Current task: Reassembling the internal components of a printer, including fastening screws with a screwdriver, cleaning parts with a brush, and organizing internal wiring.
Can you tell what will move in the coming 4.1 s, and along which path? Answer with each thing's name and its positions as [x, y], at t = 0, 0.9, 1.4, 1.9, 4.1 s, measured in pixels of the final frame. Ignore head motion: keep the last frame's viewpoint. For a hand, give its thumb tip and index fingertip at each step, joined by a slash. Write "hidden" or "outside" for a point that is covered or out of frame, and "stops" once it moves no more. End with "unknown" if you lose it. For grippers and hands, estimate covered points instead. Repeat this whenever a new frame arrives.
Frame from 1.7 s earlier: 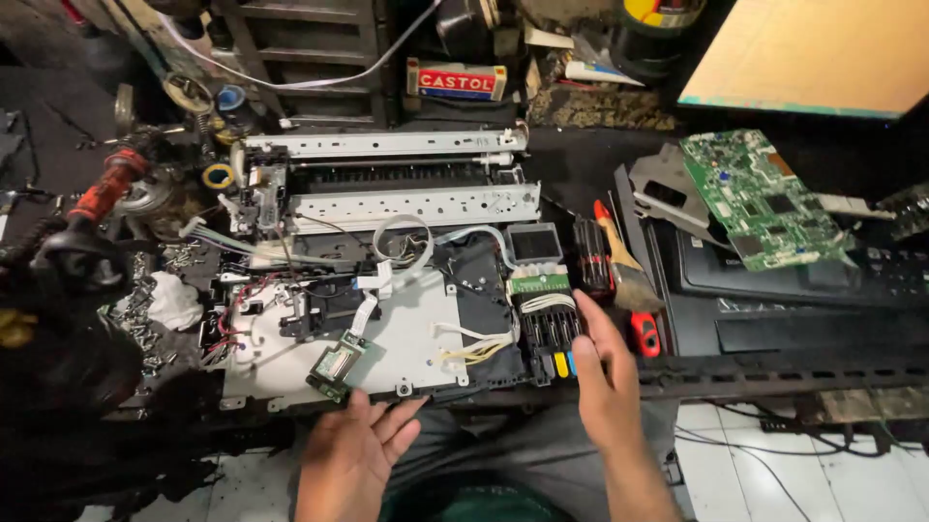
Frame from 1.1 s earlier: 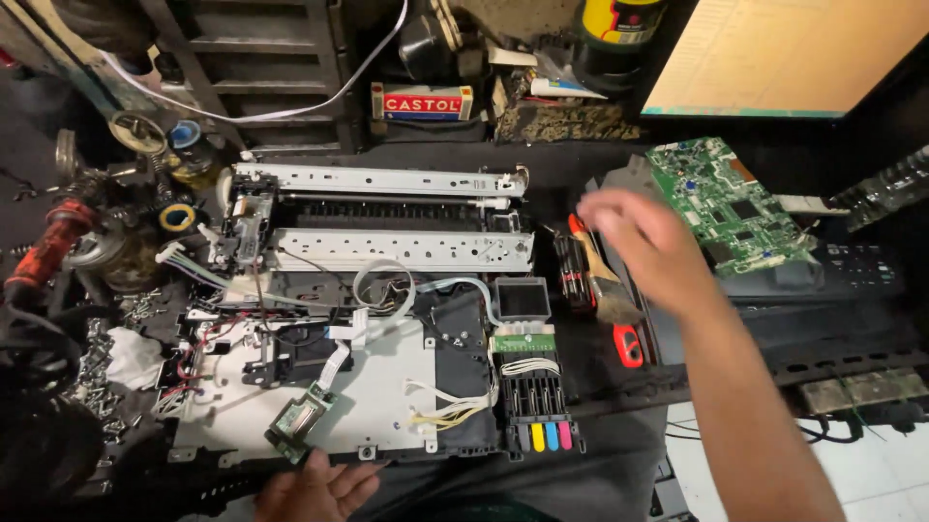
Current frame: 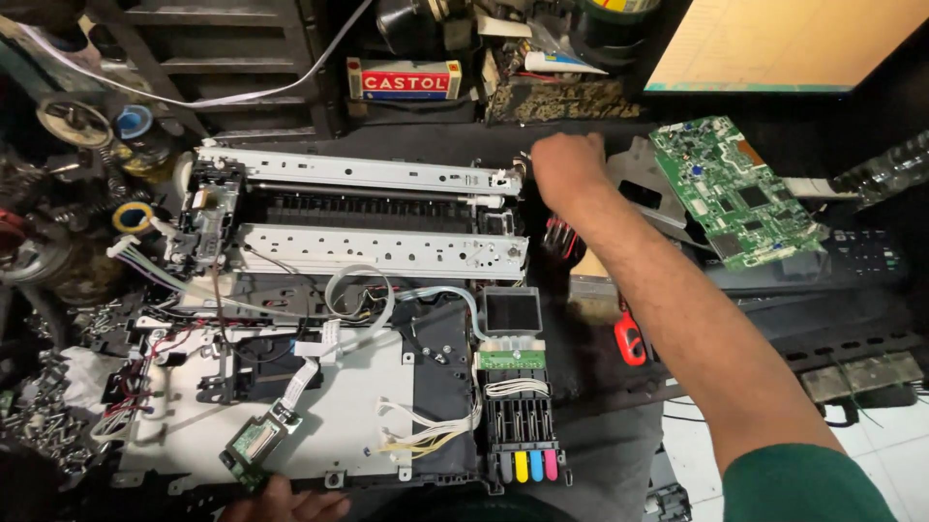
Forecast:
open printer chassis assembly: [341, 312] [354, 328] [387, 311] [366, 309] hidden
small red and black precision screwdriver set: [562, 235] hidden hidden hidden [563, 201]
wooden paintbrush with orange tip: [591, 270] [591, 270] [591, 270] [591, 270] [588, 291]
left hand: [340, 499]/[321, 501] [290, 468]/[302, 479] [329, 447]/[349, 461] [293, 414]/[308, 429] unknown
right hand: [566, 177]/[550, 187] [498, 184]/[495, 186] [504, 176]/[508, 174] [511, 182]/[512, 182] [603, 355]/[593, 328]

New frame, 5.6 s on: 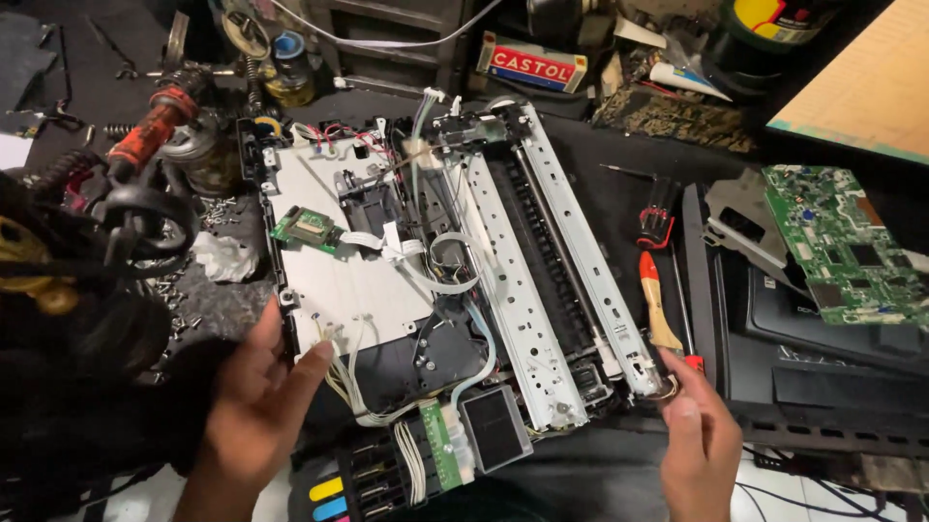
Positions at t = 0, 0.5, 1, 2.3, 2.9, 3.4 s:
open printer chassis assembly: [443, 276] [459, 274] [453, 234] [447, 229] [445, 241] [450, 240]
long red-handled screwdriver: [694, 364] [694, 364] [694, 364] [707, 358] [797, 389] [747, 321]
left hand: [323, 354]/[271, 308] [332, 304]/[309, 258] [288, 200]/[315, 183] [306, 378]/[248, 302] [317, 394]/[304, 395] [314, 383]/[305, 367]
right hand: [685, 398]/[661, 351] [687, 427]/[671, 381] [645, 427]/[638, 374] [691, 408]/[716, 384] [802, 464]/[801, 406] [724, 381]/[762, 346]

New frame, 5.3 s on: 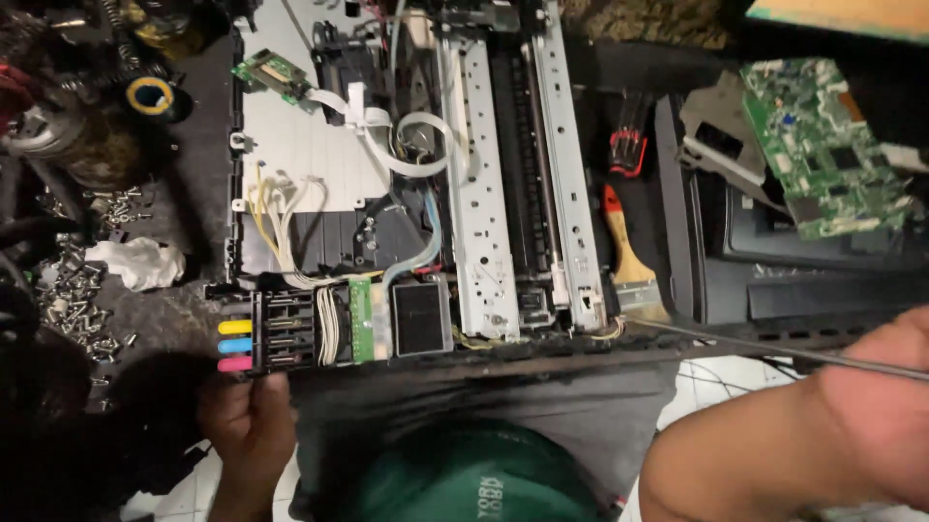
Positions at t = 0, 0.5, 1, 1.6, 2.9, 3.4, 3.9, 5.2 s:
open printer chassis assembly: [414, 188] [419, 189] [414, 211] [422, 205] [422, 194] stops
long red-handled screwdriver: hidden hidden hidden [774, 211] [742, 176] [749, 243] [750, 247] [721, 172]
left hand: [278, 369]/[288, 354] [280, 372]/[289, 383] [275, 400]/[282, 391] [285, 379]/[296, 368] [266, 396]/[263, 372] [520, 368]/[532, 316] [595, 283]/[587, 282] [594, 283]/[575, 267]

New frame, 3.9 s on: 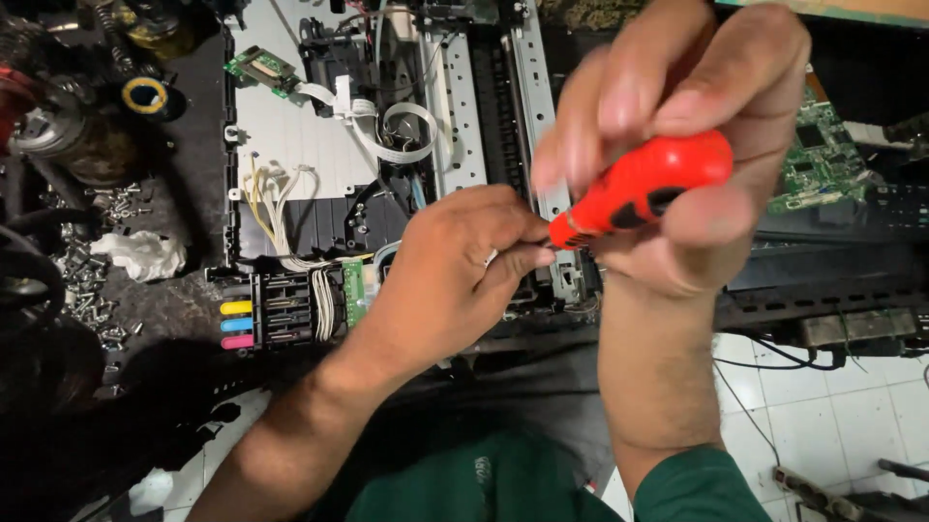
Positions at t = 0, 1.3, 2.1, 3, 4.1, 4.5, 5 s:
long red-handled screwdriver: [639, 188] [636, 136] [623, 119] [670, 131] [767, 290] [747, 284] [740, 269]
left hand: [555, 248]/[549, 249] [556, 250]/[540, 237] [549, 249]/[522, 243] [481, 277]/[476, 267] [502, 391]/[528, 371] [502, 374]/[510, 321] [501, 377]/[503, 321]
right hand: [710, 216]/[671, 132] [743, 67]/[621, 22] [609, 154]/[658, 27] [757, 114]/[674, 81] [852, 325]/[777, 263] [817, 321]/[731, 271] [787, 301]/[704, 262]

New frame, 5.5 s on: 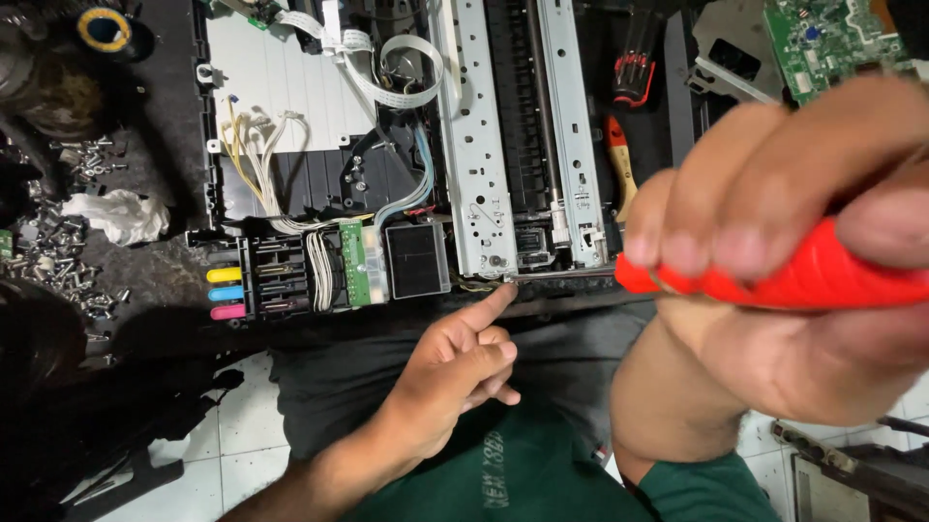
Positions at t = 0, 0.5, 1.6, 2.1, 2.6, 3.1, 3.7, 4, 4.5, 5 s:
long red-handled screwdriver: [798, 271] [848, 270] [807, 328] [779, 300] [763, 256] [807, 279] [819, 318] [856, 305] [803, 318] [784, 263]
left hand: [513, 349]/[510, 283] [516, 356]/[512, 285] [517, 375]/[506, 277] [515, 351]/[531, 298] [584, 273]/[577, 262] [618, 299]/[547, 289] [621, 302]/[565, 290] [603, 292]/[578, 283] [603, 307]/[576, 289] [595, 299]/[574, 263]
right hand: [913, 306]/[841, 241] outside/[876, 211] [808, 396]/[810, 437] [922, 279]/[825, 300] outside/[762, 215] [843, 364]/[860, 215] [795, 413]/[861, 264] outside/[774, 279] outside/[795, 248] outside/[727, 130]

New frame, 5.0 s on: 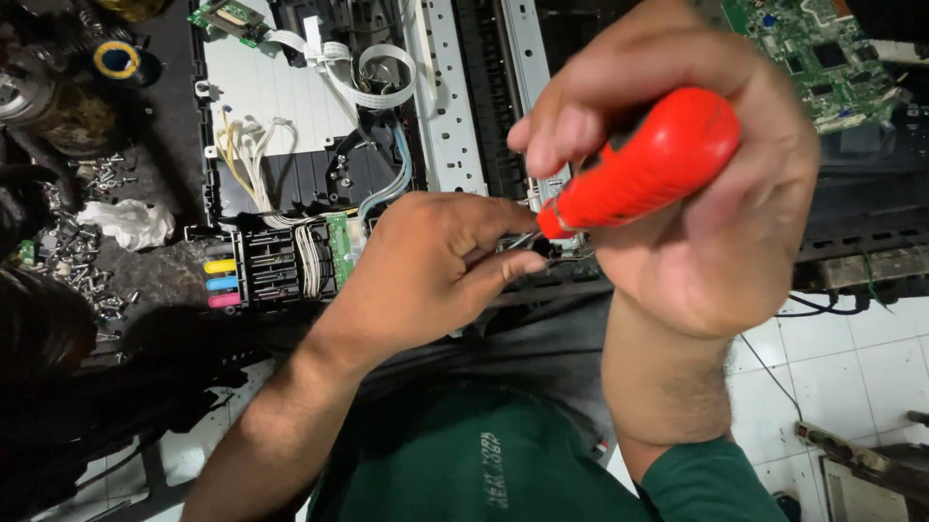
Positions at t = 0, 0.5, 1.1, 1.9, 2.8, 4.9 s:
long red-handled screwdriver: [639, 171] [685, 170] [717, 242] [754, 224] [862, 240] hidden
left hand: [548, 262]/[533, 235] [512, 285]/[492, 226] [477, 257]/[479, 259] [500, 276]/[483, 250] [502, 272]/[478, 268] [280, 119]/[318, 126]
right hand: [745, 188]/[601, 74] [788, 223]/[641, 31] [777, 193]/[663, 170] [876, 151]/[701, 171] outside/[768, 253] unknown

